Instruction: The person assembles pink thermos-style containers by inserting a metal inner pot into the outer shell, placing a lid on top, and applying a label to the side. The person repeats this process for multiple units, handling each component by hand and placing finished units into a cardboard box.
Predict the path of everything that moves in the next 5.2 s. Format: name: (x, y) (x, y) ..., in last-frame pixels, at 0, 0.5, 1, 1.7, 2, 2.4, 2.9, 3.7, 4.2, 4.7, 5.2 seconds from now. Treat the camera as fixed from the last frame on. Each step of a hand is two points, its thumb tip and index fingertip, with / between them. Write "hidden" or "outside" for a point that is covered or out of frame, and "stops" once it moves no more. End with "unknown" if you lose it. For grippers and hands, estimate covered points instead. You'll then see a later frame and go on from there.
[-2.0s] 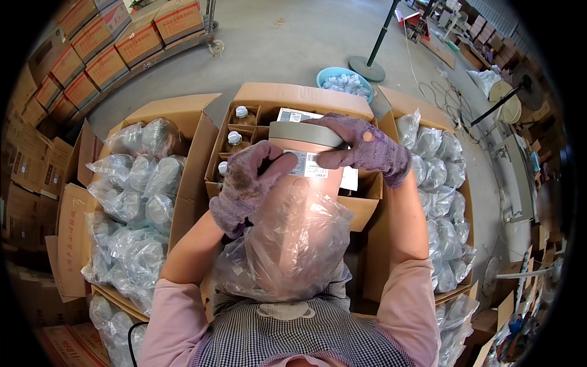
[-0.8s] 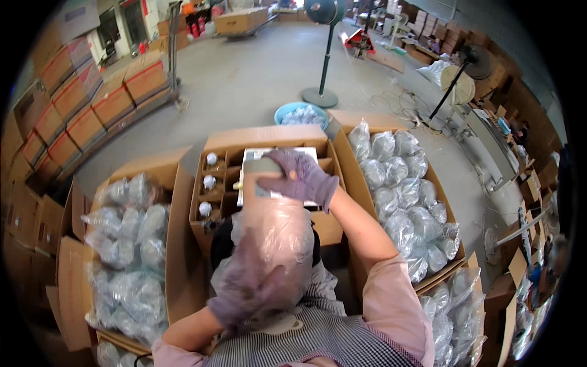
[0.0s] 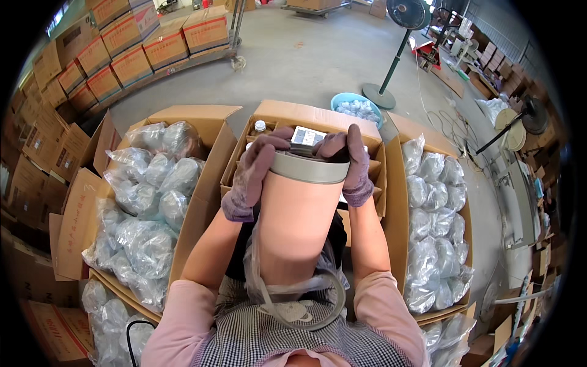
pink thermos shell: (295, 220) (307, 212) (301, 207) (301, 207) (301, 207) (301, 207) (301, 207) (301, 207) (301, 207) (301, 207) (286, 200)
grey threaded lid: (310, 163) (326, 151) (318, 130) (311, 105) (311, 114) (314, 113) (317, 111) (300, 110) (195, 135) (204, 179) (237, 157)
shiny silver inner pot: hidden hidden hidden hidden hidden hidden hidden (241, 145) (246, 155) (248, 131) (285, 89)
left hand: (272, 147)/(287, 148) (284, 130)/(299, 114) (287, 134)/(293, 117) (295, 125)/(299, 106) (293, 130)/(294, 104) (309, 144)/(307, 103) (303, 127)/(316, 107) (305, 139)/(306, 105) (189, 141)/(171, 122) (199, 142)/(203, 166) (268, 86)/(300, 90)
right hand: (354, 128)/(323, 155) (363, 117)/(352, 144) (350, 108)/(348, 98) (316, 118)/(317, 103) (308, 121)/(316, 97) (312, 120)/(308, 109) (312, 124)/(312, 102) (296, 121)/(291, 108) (245, 164)/(238, 154) (259, 134)/(256, 115) (323, 149)/(305, 118)

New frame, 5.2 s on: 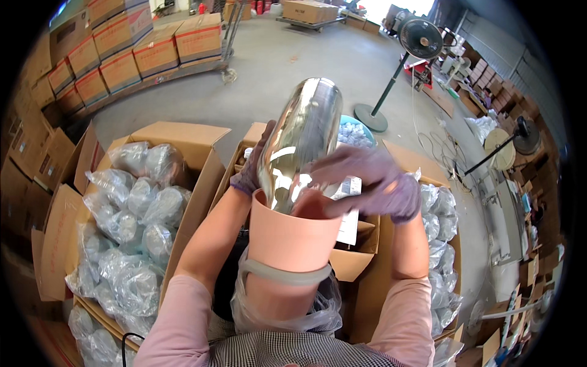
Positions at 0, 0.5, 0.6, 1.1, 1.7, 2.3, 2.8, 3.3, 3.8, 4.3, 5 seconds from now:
pink thermos shell: (289, 257) (301, 262) (302, 264) (302, 277) (306, 298) (308, 290) (308, 290) (308, 290) (308, 290) (317, 293) (312, 288)
grey threaded lid: (234, 201) (284, 179) (281, 180) (282, 190) (291, 206) (284, 153) (269, 157) (292, 155) (327, 219) (332, 243) (329, 234)
shiny silver inner pot: (301, 142) (313, 207) (315, 206) (306, 230) (307, 245) (306, 250) (301, 251) (308, 263) hidden hidden hidden
left hand: (273, 120)/(307, 126) (277, 193)/(289, 191) (281, 201)/(287, 191) (276, 221)/(279, 209) (289, 233)/(289, 229) (266, 163)/(258, 136) (258, 166)/(243, 145) (281, 166)/(267, 141) (305, 236)/(317, 204) (330, 258)/(340, 233) (321, 246)/(331, 224)
right hand: (336, 212)/(320, 178) (324, 208)/(310, 186) (324, 205)/(311, 185) (313, 238)/(290, 211) (306, 252)/(299, 234) (301, 261)/(279, 233) (285, 238)/(302, 230) (296, 245)/(281, 242) (384, 179)/(337, 174) (345, 210)/(315, 210) (346, 208)/(319, 204)

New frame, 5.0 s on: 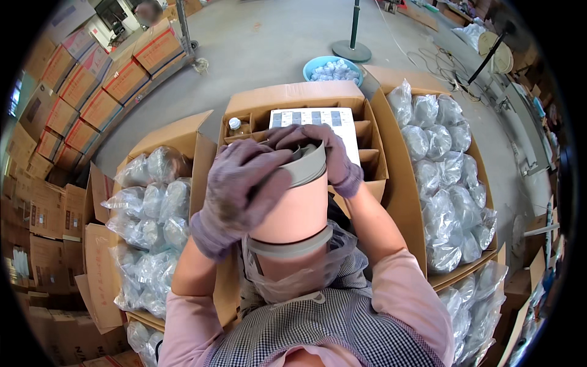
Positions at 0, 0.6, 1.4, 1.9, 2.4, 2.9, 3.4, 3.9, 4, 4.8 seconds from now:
pink thermos shell: (288, 225) (299, 230) (281, 219) (274, 216) (270, 218) (280, 222) (284, 219) (269, 227) (269, 235) (313, 259)
grey threaded lid: (292, 165) (304, 161) (274, 156) (268, 155) (262, 159) (267, 159) (279, 154) (261, 165) (263, 173) (333, 201)
clear plastic bag: (299, 280) (299, 280) (299, 280) (299, 280) (299, 280) (299, 280) (299, 280) (299, 280) (299, 280) (279, 307)
left hand: (280, 178)/(284, 153) (291, 181)/(284, 150) (249, 167)/(259, 144) (227, 149)/(254, 139) (232, 159)/(240, 145) (236, 156)/(248, 136) (243, 168)/(252, 149) (234, 170)/(249, 160) (213, 168)/(240, 148) (280, 220)/(288, 193)
right hand: (303, 134)/(278, 141) (302, 131)/(272, 136) (308, 110)/(273, 125) (301, 120)/(276, 127) (338, 116)/(279, 126) (301, 155)/(276, 129) (292, 140)/(274, 119) (297, 165)/(278, 147) (298, 172)/(270, 156) (328, 206)/(335, 179)

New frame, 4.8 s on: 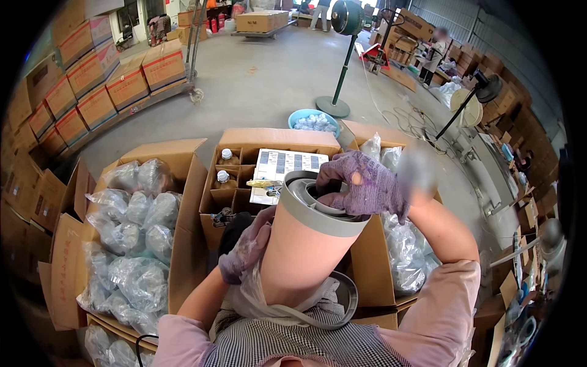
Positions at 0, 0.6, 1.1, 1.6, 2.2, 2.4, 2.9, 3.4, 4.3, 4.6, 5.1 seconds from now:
pink thermos shell: (303, 252) (304, 244) (285, 243) (275, 238) (280, 233) (296, 227) (142, 173) (161, 173) (158, 175) (175, 171) (169, 167)
grey threaded lid: (323, 202) (324, 183) (296, 188) (280, 170) (282, 181) (305, 170) (106, 195) (153, 160) (150, 168) (169, 159) (164, 157)
clear plastic bag: (271, 298) (277, 293) (265, 298) (259, 273) (270, 193) (279, 199) (129, 179) (154, 165) (150, 170) (166, 163) (161, 160)
left hand: (273, 226)/(278, 208) (276, 251)/(266, 220) (247, 232)/(249, 221) (238, 214)/(235, 203) (244, 236)/(244, 222) (254, 252)/(249, 241) (150, 175)/(146, 171) (182, 198)/(179, 198) (183, 197)/(181, 195) (185, 186)/(183, 184) (194, 182)/(194, 178)
right hand: (320, 203)/(325, 189) (326, 184)/(317, 180) (304, 191)/(287, 181) (303, 161)/(286, 157) (317, 160)/(311, 160) (350, 139)/(343, 132) (220, 194)/(222, 193) (222, 201)/(222, 200) (180, 170)/(180, 165) (175, 159)/(176, 150) (172, 152)/(176, 140)

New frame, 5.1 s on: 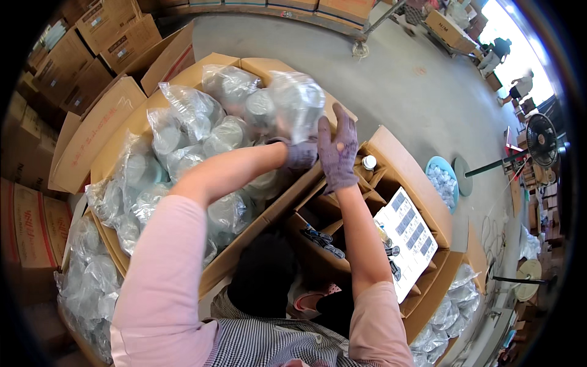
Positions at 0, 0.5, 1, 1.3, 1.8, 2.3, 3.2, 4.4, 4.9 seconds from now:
pink thermos shell: (295, 115) (281, 132) (294, 144) (290, 141) (293, 142) (287, 137) hidden (301, 140) (301, 140)
clear plastic bag: (295, 107) (276, 123) (293, 136) (289, 132) (293, 134) (289, 131) hidden (302, 138) (302, 138)
pink thermos shell with grey lid: hidden hidden hidden hidden hidden hidden (229, 136) (356, 297) (377, 316)
clear plastic bag: hidden hidden hidden hidden hidden hidden (213, 140) (308, 337) (323, 334)
left hand: (311, 155)/(315, 151) (295, 168)/(304, 165) (279, 160)/(285, 153) (264, 155)/(266, 152) (250, 126)/(249, 123) (237, 115)/(241, 112) (196, 219)/(197, 198) (283, 349)/(298, 347) (376, 229)/(377, 219)
right hand: (322, 119)/(337, 105) (250, 134)/(264, 107) (292, 144)/(300, 123) (283, 144)/(295, 120) (287, 145)/(301, 123) (289, 145)/(295, 122) (378, 175)/(355, 167) (430, 289)/(427, 277) (448, 333)/(440, 315)

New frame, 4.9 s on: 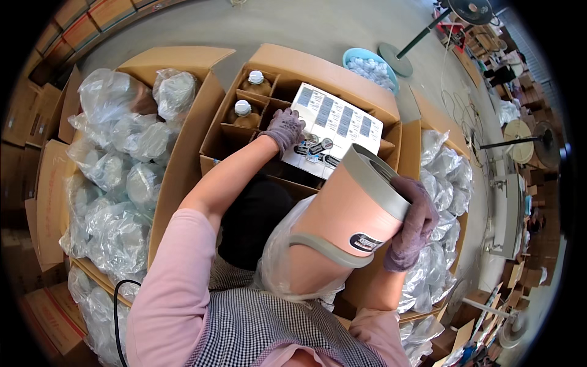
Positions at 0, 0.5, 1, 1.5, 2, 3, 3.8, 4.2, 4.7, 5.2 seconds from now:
pink thermos shell with grey lid: (341, 220) (324, 213) (334, 217) (335, 196) (347, 206) (342, 217) (363, 249) (363, 227) (372, 217) (359, 217)
small yellow utility knife: (298, 136) (304, 129) (292, 120) (293, 119) (282, 114) (306, 188) (355, 243) (318, 142) (305, 126) hidden
white sheet of barcode labels: (335, 133) (335, 133) (335, 133) (335, 133) (317, 124) (364, 169) (350, 143) (345, 136) (319, 129) (322, 131)
left hand: (302, 136)/(299, 126) (297, 127)/(297, 121) (294, 126)/(292, 116) (289, 119)/(288, 115) (287, 118)/(287, 115) (295, 180)/(298, 163) (351, 252)/(353, 245) (323, 138)/(305, 132) (299, 138)/(269, 122) (294, 136)/(272, 126)
right hand: (416, 200)/(397, 182) (391, 182)/(382, 173) (405, 185)/(390, 175) (403, 138)/(386, 132) (298, 140)/(303, 126) (375, 143)/(366, 128) (398, 174)/(395, 149) (425, 184)/(421, 171) (477, 197)/(446, 213) (453, 169)/(437, 149)

